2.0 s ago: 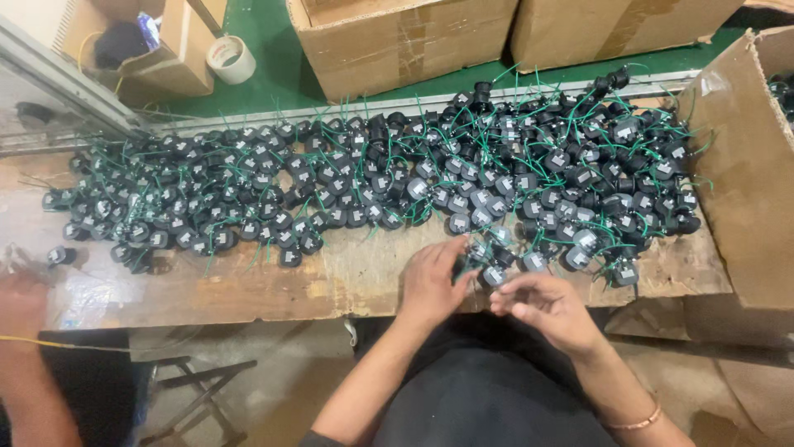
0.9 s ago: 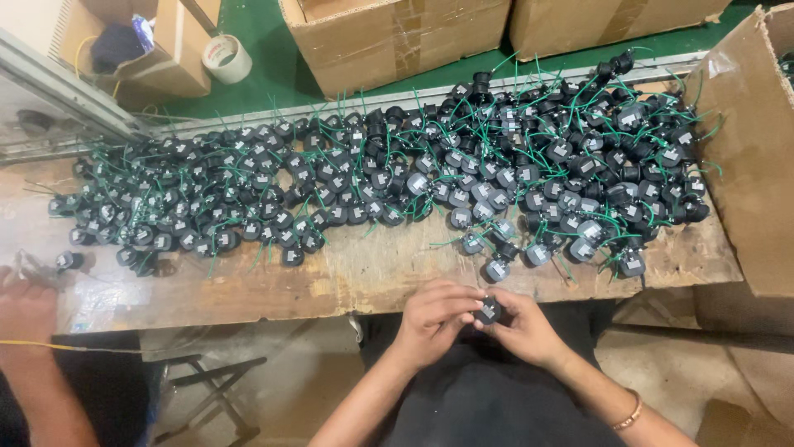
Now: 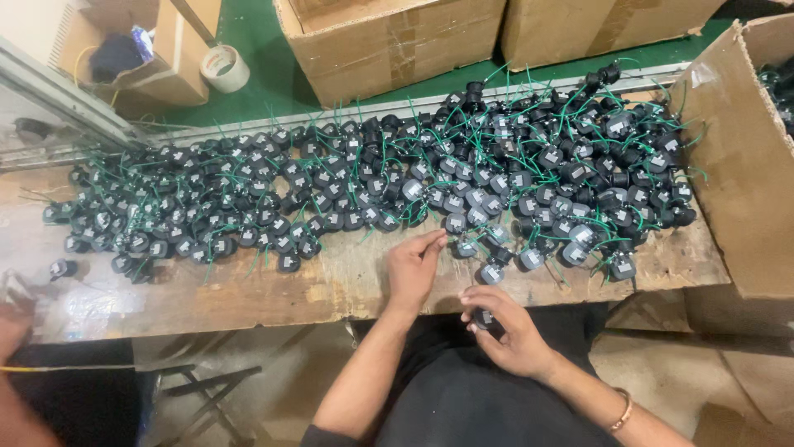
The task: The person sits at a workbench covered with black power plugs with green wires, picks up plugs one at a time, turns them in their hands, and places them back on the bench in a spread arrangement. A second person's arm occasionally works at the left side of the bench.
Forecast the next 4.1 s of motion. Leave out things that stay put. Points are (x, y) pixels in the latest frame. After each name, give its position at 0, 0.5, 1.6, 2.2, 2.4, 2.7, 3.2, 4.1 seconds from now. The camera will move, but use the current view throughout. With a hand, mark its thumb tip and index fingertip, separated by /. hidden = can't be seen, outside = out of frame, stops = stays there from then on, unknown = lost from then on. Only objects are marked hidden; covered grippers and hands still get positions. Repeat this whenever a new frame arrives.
black plug with green wire: (465, 247) (475, 311) (485, 319) hidden hidden hidden hidden hidden
black plug with green wire: (454, 222) (454, 222) hidden (489, 311) (476, 315) (493, 316) (530, 311) (514, 325)
black plug with green wire: (490, 272) (490, 272) (490, 272) (490, 272) (490, 272) (490, 272) (471, 263) (486, 315)
left hand: (441, 242)/(438, 231) (464, 284)/(458, 273) (442, 242)/(447, 231) (476, 309)/(479, 298) (479, 309)/(464, 301) (453, 276)/(442, 273) (467, 275)/(466, 267) (494, 300)/(473, 296)
right hand: (475, 328)/(466, 302) (465, 329)/(461, 286) (474, 329)/(465, 304) (469, 326)/(470, 302) (469, 329)/(471, 305) (476, 331)/(481, 306) (493, 313)/(505, 292) (479, 329)/(486, 303)

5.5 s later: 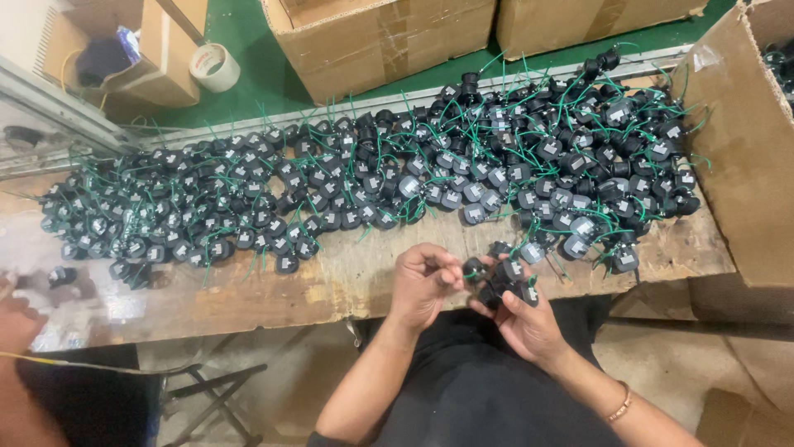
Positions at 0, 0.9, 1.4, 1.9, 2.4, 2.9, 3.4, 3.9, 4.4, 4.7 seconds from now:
black plug with green wire: (527, 293) (527, 310) (543, 310) (551, 293) (540, 299) (551, 301) hidden hidden hidden hidden
black plug with green wire: (510, 271) (511, 287) (529, 290) (543, 276) (532, 281) (544, 283) (531, 305) hidden hidden hidden
black plug with green wire: (473, 269) (489, 290) (499, 301) (515, 285) hidden hidden hidden hidden hidden hidden
black plug with green wire: (473, 214) (473, 214) (473, 214) (484, 256) (496, 302) (507, 299) (501, 304) hidden hidden hidden
black plug with green wire: (499, 250) (499, 250) (499, 250) (499, 250) (499, 250) (499, 250) (497, 276) (494, 303) hidden hidden
left hand: (452, 273)/(450, 259) (484, 296)/(475, 276) (494, 274)/(488, 258) (462, 240)/(468, 227) (486, 285)/(488, 277) (492, 264)/(482, 259) (483, 254)/(477, 243) (487, 288)/(498, 277) (497, 312)/(498, 295) (495, 295)/(489, 294)
right hand: (510, 295)/(503, 260) (490, 307)/(503, 280) (508, 308)/(519, 276) (536, 294)/(530, 261) (512, 301)/(516, 269) (527, 301)/(532, 269) (518, 323)/(510, 283) (494, 311)/(493, 259) (497, 313)/(497, 261) (487, 314)/(493, 263)

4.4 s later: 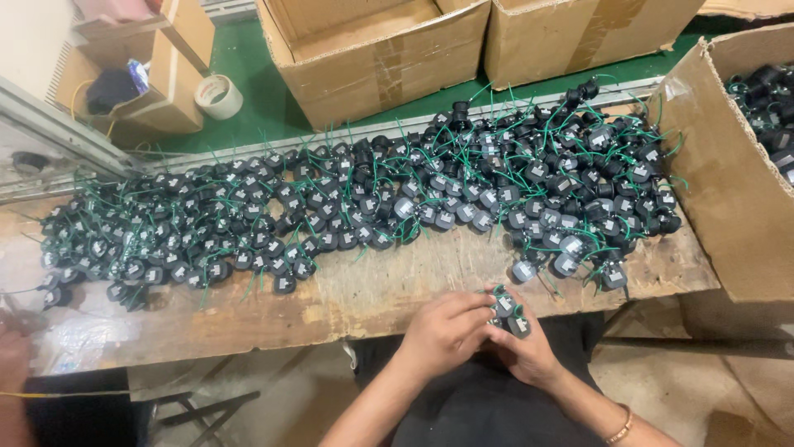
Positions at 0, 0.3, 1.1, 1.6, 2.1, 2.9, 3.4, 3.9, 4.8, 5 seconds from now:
black plug with green wire: hidden hidden (361, 237) (360, 259) (455, 303) (457, 303) (452, 297) (455, 303) hidden hidden
left hand: (489, 329)/(489, 312) (487, 313)/(481, 311) (380, 263)/(352, 231) (348, 252)/(344, 237) (429, 288)/(443, 270) (377, 238)/(382, 224) (375, 257)/(383, 251) (438, 300)/(429, 291) (365, 234)/(351, 221) (381, 240)/(369, 232)

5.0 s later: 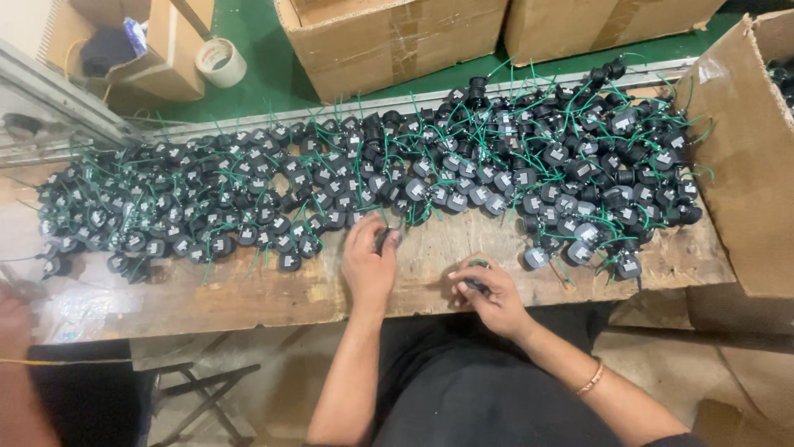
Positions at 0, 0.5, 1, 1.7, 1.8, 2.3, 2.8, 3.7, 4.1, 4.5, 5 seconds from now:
black plug with green wire: (386, 240) (463, 289) (466, 294) (505, 281) (494, 285) (492, 299) (517, 275) (520, 269) (520, 281) (527, 271) (535, 272)
black plug with green wire: hidden hidden hidden (408, 246) (442, 271) (465, 289) (495, 262) (496, 257) (494, 270) (503, 262) (507, 262)
black plug with green wire: hidden hidden hidden hidden hidden (412, 203) (434, 230) (475, 280) (470, 292) (479, 283) (484, 282)
left hand: (396, 224)/(384, 215) (459, 272)/(457, 264) (445, 263)/(428, 259) (399, 231)/(403, 222) (442, 253)/(447, 247) (461, 281)/(448, 274) (435, 203)/(428, 171) (459, 276)/(461, 266) (463, 272)/(447, 271) (391, 226)/(378, 204) (388, 221)/(381, 213)
right hand: (454, 283)/(443, 273) (443, 304)/(444, 270) (443, 305)/(453, 282) (462, 280)/(463, 249) (451, 294)/(455, 249) (447, 305)/(456, 271) (494, 272)/(488, 232) (481, 272)/(475, 240) (477, 285)/(470, 255) (488, 275)/(480, 246) (496, 275)/(484, 244)

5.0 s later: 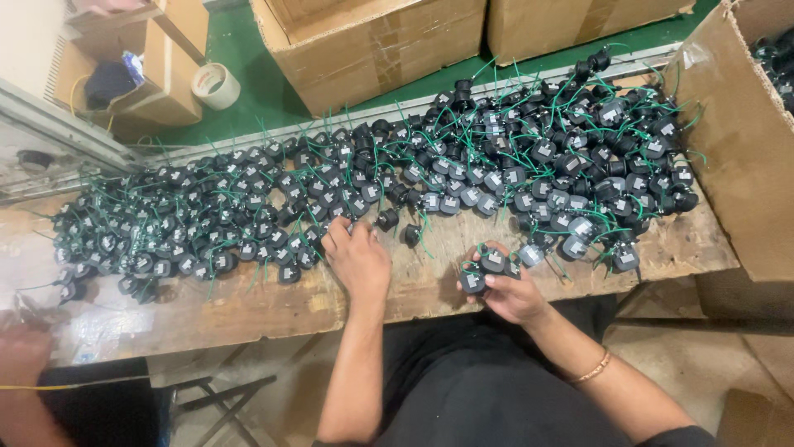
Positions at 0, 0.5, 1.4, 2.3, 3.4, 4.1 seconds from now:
black plug with green wire: (473, 281) (466, 255) hidden hidden hidden hidden
black plug with green wire: (387, 220) (426, 260) (459, 283) (455, 275) hidden hidden
black plug with green wire: (412, 235) (412, 235) (412, 235) (422, 267) (446, 270) (439, 279)
left hand: (376, 227)/(369, 219) (416, 252)/(405, 253) (459, 269)/(443, 267) (420, 257)/(413, 252) (457, 265)/(447, 259) (413, 235)/(396, 191)
right hand: (481, 273)/(469, 243) (482, 260)/(476, 227) (464, 283)/(465, 241) (473, 264)/(461, 217) (444, 283)/(454, 227) (443, 290)/(454, 219)

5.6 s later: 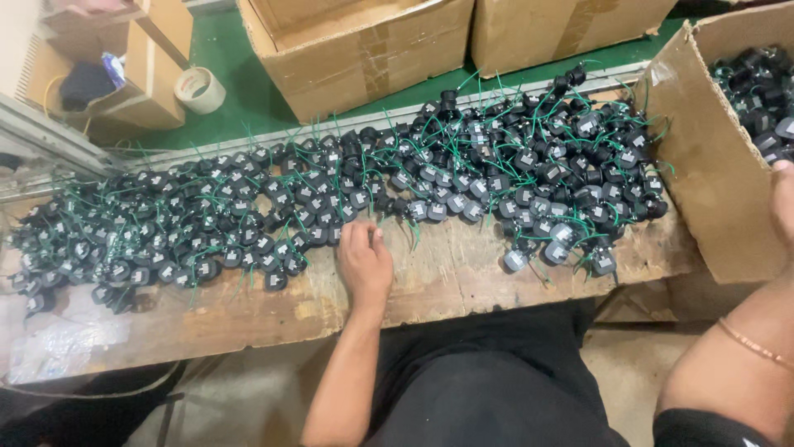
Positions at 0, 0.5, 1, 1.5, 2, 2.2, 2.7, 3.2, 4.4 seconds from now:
black plug with green wire: hidden (420, 270) (432, 282) (437, 277) (434, 296) (435, 295) (419, 302) (420, 317) (436, 296)
heap of black plugs with green wires: (239, 252) (239, 252) (239, 252) (239, 252) (239, 252) (233, 249) (289, 245) (400, 243) (410, 239)
left hand: (381, 223)/(375, 219) (413, 244)/(414, 237) (434, 272)/(421, 255) (424, 273)/(428, 260) (387, 271)/(368, 265) (234, 208)/(182, 205) (309, 214)/(272, 196) (422, 225)/(403, 202) (340, 197)/(331, 188)
right hand: (731, 172)/(755, 148) (423, 304)/(412, 256) (417, 289)/(421, 276) (421, 291)/(419, 278) (415, 308)/(419, 291) (413, 306)/(422, 289) (400, 316)/(408, 300) (416, 322)/(404, 305) (418, 294)/(418, 274)

